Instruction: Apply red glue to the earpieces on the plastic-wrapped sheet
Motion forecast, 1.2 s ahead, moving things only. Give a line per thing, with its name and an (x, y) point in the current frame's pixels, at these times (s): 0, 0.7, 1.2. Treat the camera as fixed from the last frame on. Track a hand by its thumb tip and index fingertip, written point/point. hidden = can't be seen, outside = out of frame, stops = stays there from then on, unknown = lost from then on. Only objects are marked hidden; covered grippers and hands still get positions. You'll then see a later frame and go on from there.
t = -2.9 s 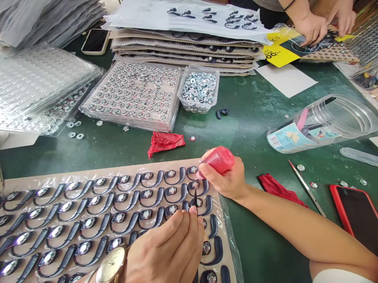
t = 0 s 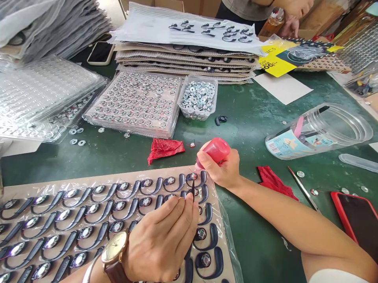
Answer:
left hand: (184, 237)/(199, 212) (184, 233)/(198, 210) (184, 217)/(195, 207)

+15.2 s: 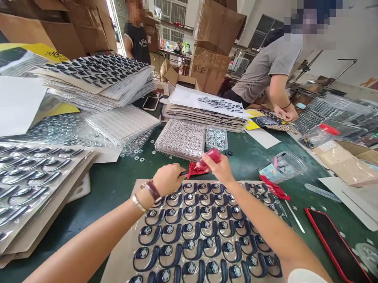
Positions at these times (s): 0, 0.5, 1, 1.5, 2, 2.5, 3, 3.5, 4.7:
red glue squeeze bottle: (210, 159) (216, 152) (174, 152) (167, 161) (166, 167) (167, 164) stops
black tweezers: (182, 174) (179, 171) (134, 210) (148, 195) (150, 195) (150, 194) (150, 194) (150, 193) (131, 197)
left hand: (185, 177)/(183, 173) (180, 178)/(181, 168) (140, 206)/(149, 189) (147, 209)/(153, 196) (151, 208)/(155, 198) (151, 206)/(155, 197) (150, 206)/(154, 197) (149, 206)/(154, 197) (143, 191)/(149, 188)
right hand: (204, 155)/(202, 163) (214, 144)/(208, 155) (170, 146)/(171, 161) (159, 161)/(161, 168) (154, 172)/(159, 171) (156, 169)/(160, 170) (155, 170)/(160, 169) (159, 164)/(162, 170) (157, 166)/(162, 174)

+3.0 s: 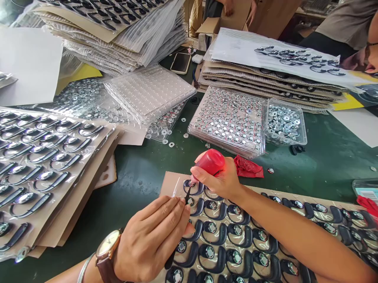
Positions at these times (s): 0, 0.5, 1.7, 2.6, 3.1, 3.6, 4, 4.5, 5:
red glue squeeze bottle: (209, 164) (212, 157) (211, 161) (212, 178) (208, 182) (213, 179) stops
black tweezers: (185, 204) (185, 203) (159, 214) (182, 220) (183, 221) (183, 220) (184, 219) (183, 220) (160, 242)
left hand: (186, 225)/(192, 213) (185, 225)/(191, 213) (176, 203)/(185, 202) (177, 256)/(185, 238) (182, 263)/(188, 242) (182, 257)/(188, 240) (181, 258)/(187, 240) (179, 251)/(187, 238) (172, 232)/(183, 229)
right hand: (193, 170)/(197, 165) (197, 159)/(200, 167) (195, 164)/(200, 174) (195, 184)/(199, 184) (190, 192)/(195, 186) (195, 185)/(200, 180) (194, 185)/(198, 183) (194, 184)/(201, 189) (195, 184)/(202, 191)

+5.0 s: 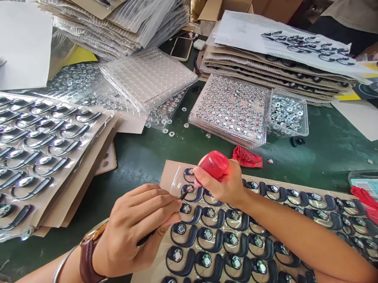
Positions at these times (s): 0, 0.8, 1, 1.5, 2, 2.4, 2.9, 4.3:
red glue squeeze bottle: (212, 167) (213, 170) (212, 170) (210, 174) (207, 190) (207, 192) (211, 186) (202, 203)
black tweezers: (161, 223) (153, 218) (152, 217) (152, 205) (177, 228) (180, 230) (180, 230) (142, 235)
left hand: (172, 214)/(183, 211) (169, 206)/(180, 206) (170, 205)/(180, 205) (166, 201)/(177, 202) (171, 272)/(179, 251) (177, 275)/(180, 253) (176, 270)/(179, 252) (157, 229)/(168, 234)
right hand: (195, 171)/(201, 178) (195, 174)/(200, 176) (194, 174)/(198, 178) (189, 187)/(199, 180) (187, 203)/(193, 192) (187, 203)/(194, 196) (191, 196)/(197, 187) (176, 223)/(189, 205)

